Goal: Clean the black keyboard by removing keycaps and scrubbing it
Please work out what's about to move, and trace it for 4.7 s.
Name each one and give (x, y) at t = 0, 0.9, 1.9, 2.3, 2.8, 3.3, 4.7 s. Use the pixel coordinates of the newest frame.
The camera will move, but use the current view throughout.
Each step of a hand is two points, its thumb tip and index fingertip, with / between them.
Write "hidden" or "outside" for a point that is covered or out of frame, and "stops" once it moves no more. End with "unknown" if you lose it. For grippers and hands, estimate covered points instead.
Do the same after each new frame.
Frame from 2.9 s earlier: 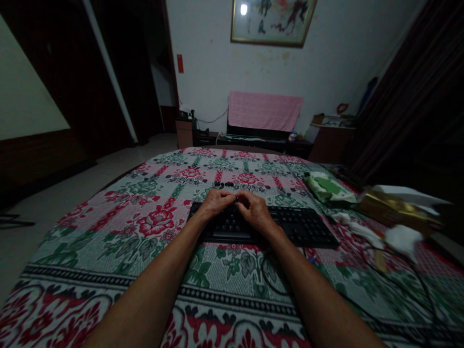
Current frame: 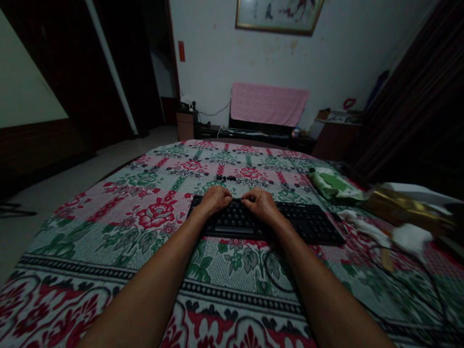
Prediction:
left hand: (228, 198)/(233, 199) (234, 199)/(237, 198) (236, 199)/(235, 201) (231, 196)/(231, 200) (226, 197)/(225, 200) (226, 197)/(225, 201) (242, 189)/(241, 180)
right hand: (244, 200)/(242, 199) (243, 201)/(241, 201) (244, 199)/(243, 202) (244, 195)/(245, 203) (241, 187)/(239, 185) (238, 179)/(238, 180) (243, 184)/(242, 183)

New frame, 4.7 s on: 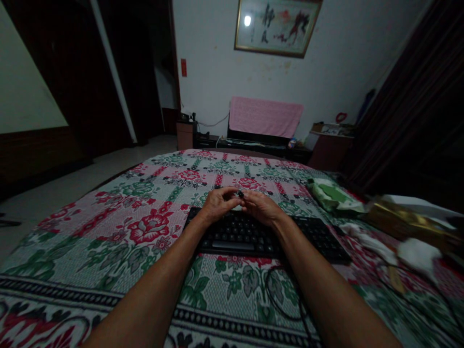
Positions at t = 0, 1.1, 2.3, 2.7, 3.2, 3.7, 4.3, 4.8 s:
black keycap: (241, 195) (236, 200) (233, 209) stops
left hand: (240, 201)/(240, 192) (234, 202)/(238, 199) (227, 206)/(231, 206) (225, 206)/(230, 207) (230, 210)/(233, 212) stops
right hand: (242, 196)/(241, 195) (237, 203)/(235, 200) (237, 210)/(235, 210) (236, 212)/(235, 212) stops

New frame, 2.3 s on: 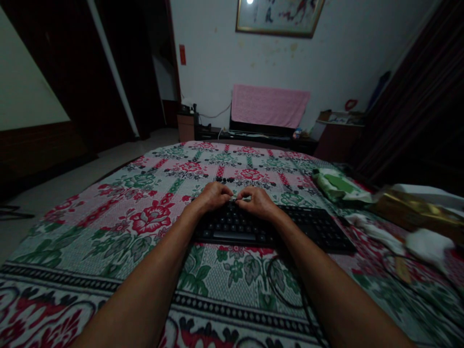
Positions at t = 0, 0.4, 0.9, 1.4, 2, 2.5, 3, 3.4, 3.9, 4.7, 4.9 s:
left hand: (228, 197)/(233, 197) (227, 197)/(232, 198) (232, 201)/(235, 203) (231, 202)/(235, 202) (230, 202)/(234, 203) (231, 203)/(234, 203) (233, 203)/(233, 203) (234, 202)/(232, 203) (233, 203)/(232, 204) (223, 203)/(228, 205) (223, 202)/(225, 205)

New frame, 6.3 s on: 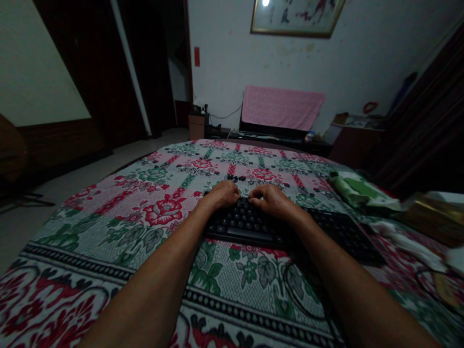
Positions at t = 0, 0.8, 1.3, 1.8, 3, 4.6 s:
black keycap: (244, 178) (244, 178) (244, 178) (244, 178) (255, 184) (248, 196)
right hand: (252, 200)/(249, 201) (252, 200)/(255, 206) (253, 203)/(254, 207) (255, 193)/(253, 199) (253, 186)/(256, 187) (253, 198)/(244, 194)

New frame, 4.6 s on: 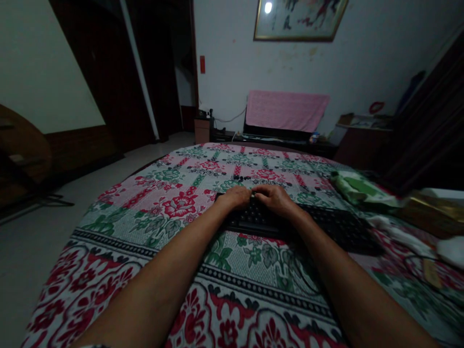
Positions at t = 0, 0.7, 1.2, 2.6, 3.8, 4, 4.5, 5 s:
right hand: (257, 195)/(250, 191) (255, 196)/(250, 192) (249, 198)/(247, 197) (249, 196)/(251, 201) (249, 199)/(251, 202) (250, 198)/(252, 202) (250, 201)/(247, 200) (250, 198)/(247, 199)

